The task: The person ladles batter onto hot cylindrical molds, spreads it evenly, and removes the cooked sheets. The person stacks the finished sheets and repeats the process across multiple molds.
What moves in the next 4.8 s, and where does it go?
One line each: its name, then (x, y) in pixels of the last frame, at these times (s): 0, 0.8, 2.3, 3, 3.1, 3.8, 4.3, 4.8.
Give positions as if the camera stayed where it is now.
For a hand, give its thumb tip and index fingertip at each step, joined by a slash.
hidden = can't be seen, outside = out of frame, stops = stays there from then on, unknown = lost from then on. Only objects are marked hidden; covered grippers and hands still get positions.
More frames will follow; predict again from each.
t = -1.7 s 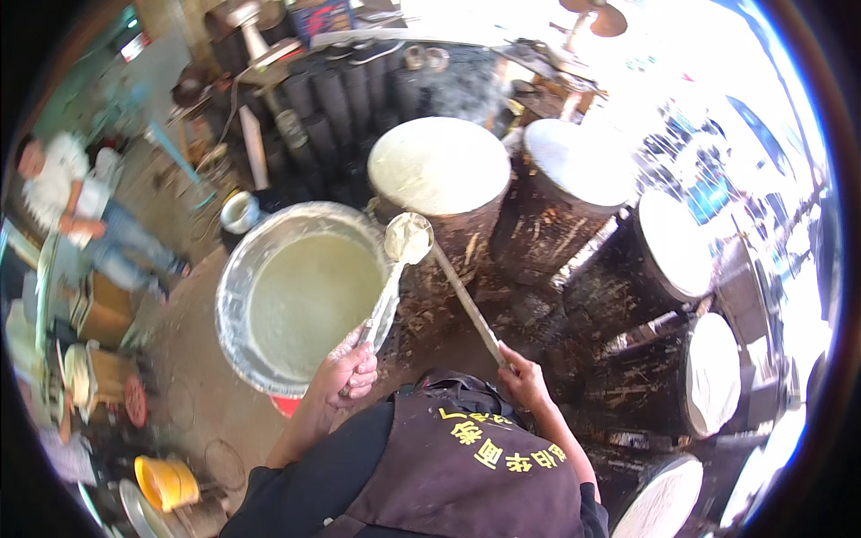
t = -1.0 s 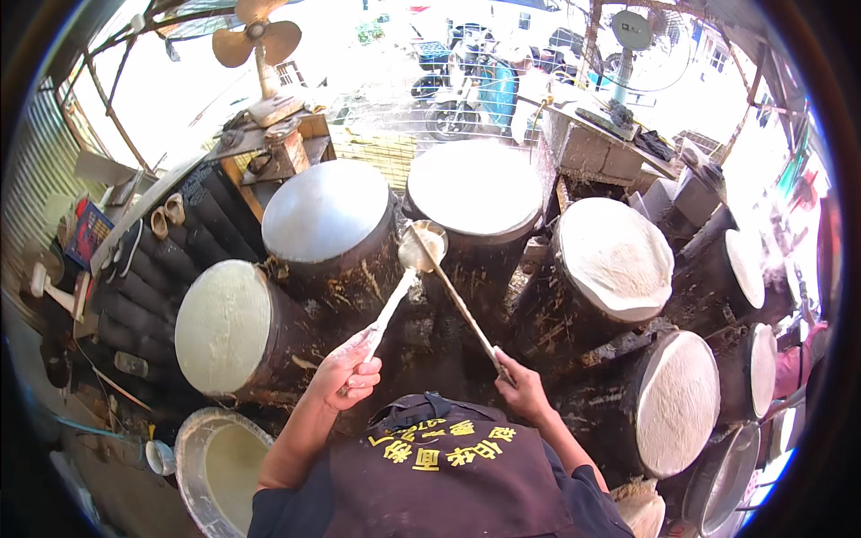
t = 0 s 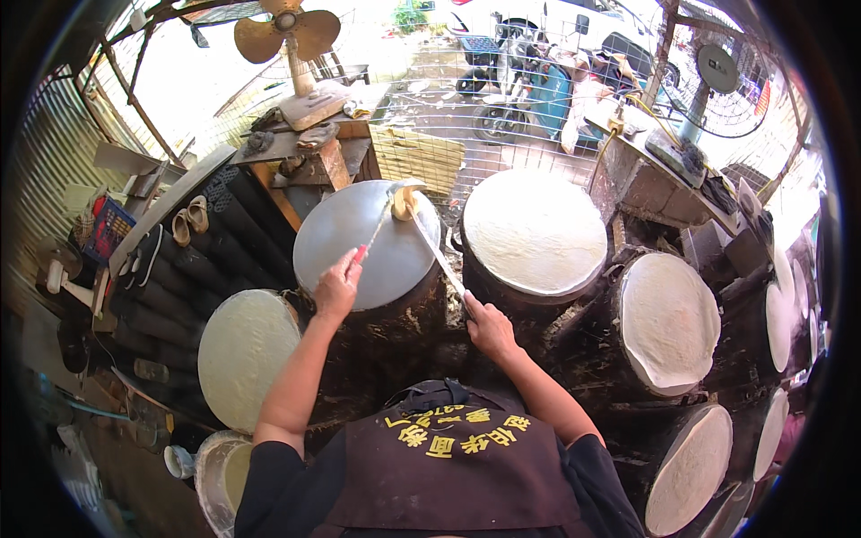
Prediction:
long-handled metal ladle: (383, 218) (272, 244) (101, 391) (111, 394) (111, 401) (127, 450) (154, 473) (159, 466)
flat wooden spreader stick: (437, 253) (414, 237) (377, 215) (369, 217) (381, 198) (344, 241) (372, 228) (350, 221)
left hand: (358, 266)/(352, 249) (255, 326)/(265, 305) (168, 479)/(171, 465) (181, 483)/(169, 447) (183, 486)/(170, 452) (198, 513)/(185, 483) (213, 523)/(201, 496) (212, 516)/(201, 490)
right hand: (471, 324)/(468, 293) (436, 294)/(435, 271) (394, 252)/(390, 239) (404, 235)/(388, 221) (411, 226)/(397, 212) (403, 251)/(383, 242) (411, 230)/(393, 224) (406, 225)/(390, 225)

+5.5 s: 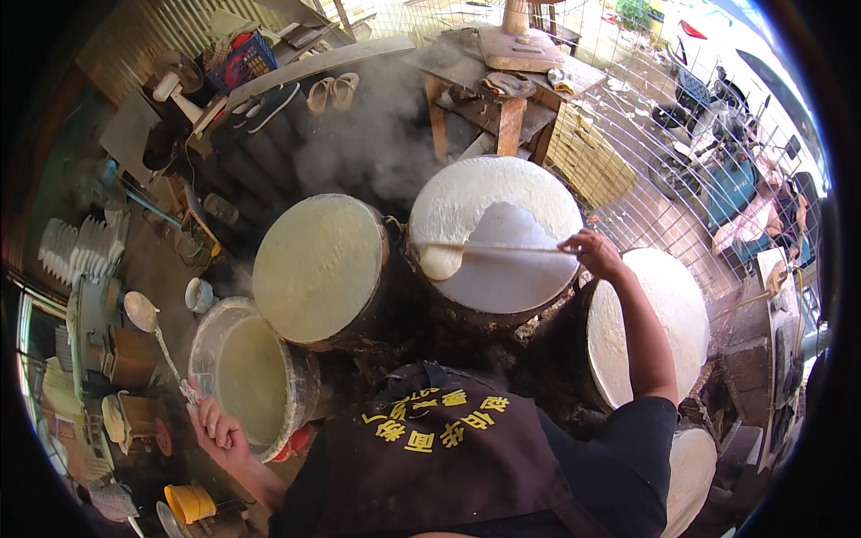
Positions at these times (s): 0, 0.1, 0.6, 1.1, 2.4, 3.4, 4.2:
long-handled metal ladle: (164, 347) (170, 347) (198, 358) (194, 340) (203, 349) (206, 342) (204, 317)
flat wooden spreader stick: (495, 247) (493, 223) (506, 245) (478, 213) (538, 296) (558, 220) (557, 229)
left hand: (189, 408)/(193, 378) (193, 407)/(197, 378) (210, 414)/(219, 388) (197, 379)/(208, 357) (202, 387)/(218, 371) (201, 388)/(217, 370) (204, 376)/(218, 353)
right hand: (576, 252)/(560, 248) (570, 239)/(552, 236) (590, 267)/(573, 261) (499, 305)/(504, 275) (541, 368)/(550, 347) (561, 270)/(564, 257) (549, 293)/(557, 270)

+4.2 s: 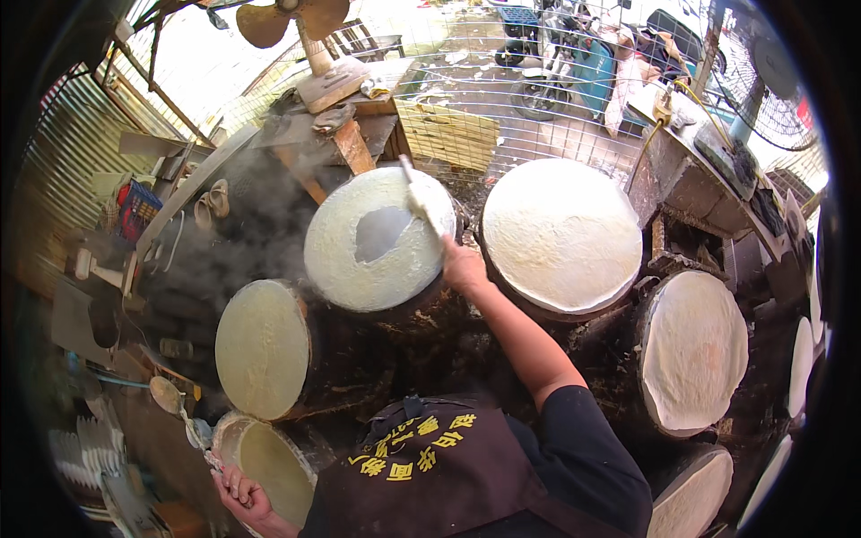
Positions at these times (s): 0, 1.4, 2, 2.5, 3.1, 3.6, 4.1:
long-handled metal ladle: (188, 424) (196, 461) (195, 453) (197, 466) (203, 468) (197, 390) (328, 277)
flat wooden spreader stick: (424, 204) (464, 229) (408, 255) (412, 247) (401, 227) (444, 257) (411, 294)
left hand: (212, 472)/(214, 450) (221, 501)/(221, 477) (218, 495)/(219, 472) (223, 505)/(223, 480) (230, 508)/(229, 485) (232, 459)/(233, 433) (333, 331)/(328, 309)
right hand: (450, 259)/(446, 236) (470, 284)/(475, 257) (452, 309)/(440, 284) (456, 292)/(446, 270) (454, 263)/(435, 245) (489, 325)/(483, 297) (437, 363)/(438, 337)

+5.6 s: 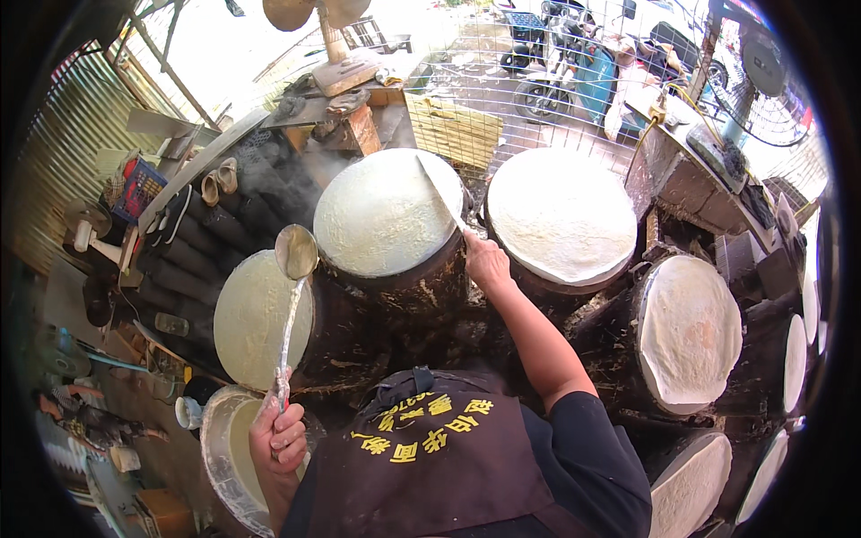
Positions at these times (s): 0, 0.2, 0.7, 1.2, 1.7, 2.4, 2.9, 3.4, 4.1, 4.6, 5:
long-handled metal ladle: (292, 309) (288, 313) (293, 315) (367, 213) (417, 175) (385, 167) (363, 249) (338, 268) (451, 313) (501, 323) (533, 324)
flat wooden spreader stick: (443, 198) (447, 196) (482, 197) (479, 218) (461, 203) (483, 206) (488, 187) (508, 205) (369, 289) (402, 351) (445, 371)
left hand: (270, 399)/(286, 373) (269, 405)/(284, 377) (271, 400)/(287, 375) (364, 275)/(363, 253) (414, 229)/(402, 208) (383, 210)/(391, 209) (329, 317)/(343, 298) (305, 354)/(313, 328) (380, 341)/(397, 341) (428, 359)/(445, 341) (462, 365)/(481, 358)
right hand: (473, 251)/(468, 232) (473, 246)/(468, 227) (493, 245)/(496, 230) (494, 282)/(498, 261) (474, 262)/(478, 239) (499, 270)/(502, 245) (496, 244)/(501, 223) (517, 245)/(520, 226) (436, 376)/(433, 342) (647, 410)/(660, 390) (686, 383)/(684, 377)

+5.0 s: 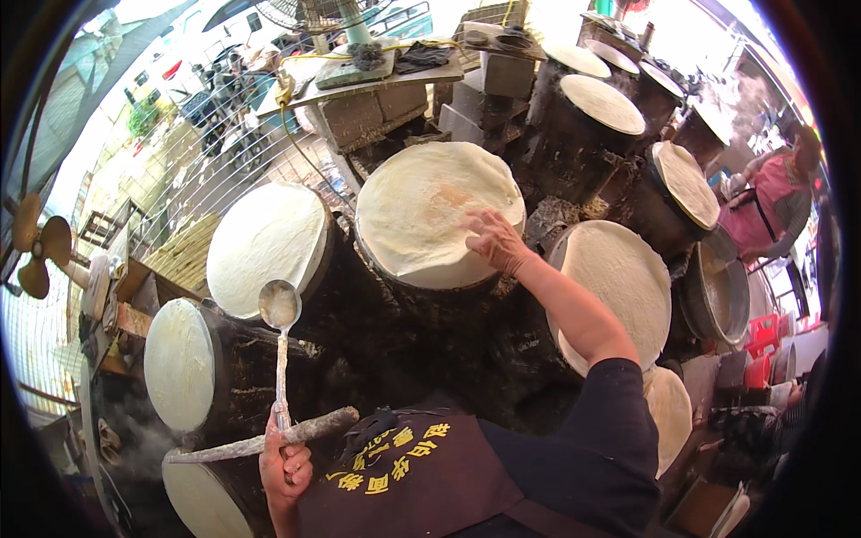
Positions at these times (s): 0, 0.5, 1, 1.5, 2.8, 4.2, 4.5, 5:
long-handled metal ladle: (281, 356) (253, 373) (287, 410) (371, 407) (384, 415) (483, 400) (495, 393) (428, 467)
flat wooden spreader stick: (262, 441) (250, 460) (262, 482) (327, 484) (337, 508) (407, 488) (424, 488) outside
round cooked sheet with browned center: (439, 213) (432, 265) (485, 430) (669, 403) (661, 434) hidden hidden hidden
round pale cooked sheet: (615, 289) (615, 289) (615, 289) (615, 289) (601, 290) (639, 410) (660, 423) (660, 423)
left hand: (267, 427)/(276, 411) (244, 450)/(254, 429) (260, 469)/(274, 463) (318, 468)/(340, 491) (345, 498)/(350, 469) (407, 475)/(430, 463) (430, 474)/(448, 460) (399, 535)/outside
right hand: (475, 243)/(467, 241) (468, 308)/(471, 310) (504, 430)/(504, 428) (685, 454)/(684, 453) (548, 272)/(562, 259) (642, 463)/(650, 462) (663, 412)/(667, 407) (456, 534)/(429, 525)

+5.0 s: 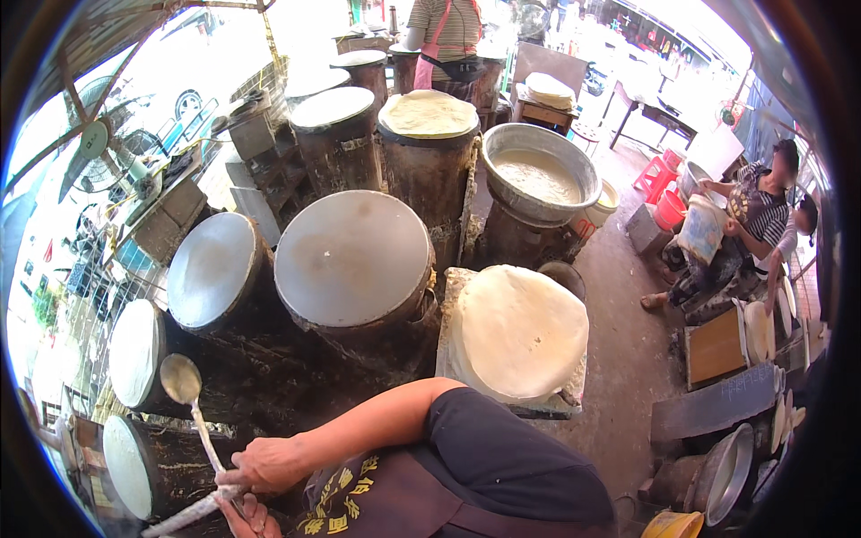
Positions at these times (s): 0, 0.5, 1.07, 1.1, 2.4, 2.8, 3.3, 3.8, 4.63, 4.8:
long-handled metal ladle: (200, 424) hidden outside outside hidden outside (174, 516) (163, 310) (156, 212) (146, 227)
flat wooden spreader stick: (204, 506) (199, 447) (229, 534) (231, 535) outside outside (201, 467) (226, 302) (256, 263) (249, 280)
left hand: (216, 494)/(241, 505) outside outside outside outside outside outside (169, 363)/(176, 349) (158, 259)/(152, 241) (146, 276)/(148, 263)
right hand: (259, 489)/(223, 477) (264, 478)/(251, 467) (287, 527)/(272, 522) (289, 528)/(274, 524) outside outside (253, 454)/(233, 449) (279, 353)/(267, 328) (279, 323)/(280, 298) (267, 334)/(268, 308)

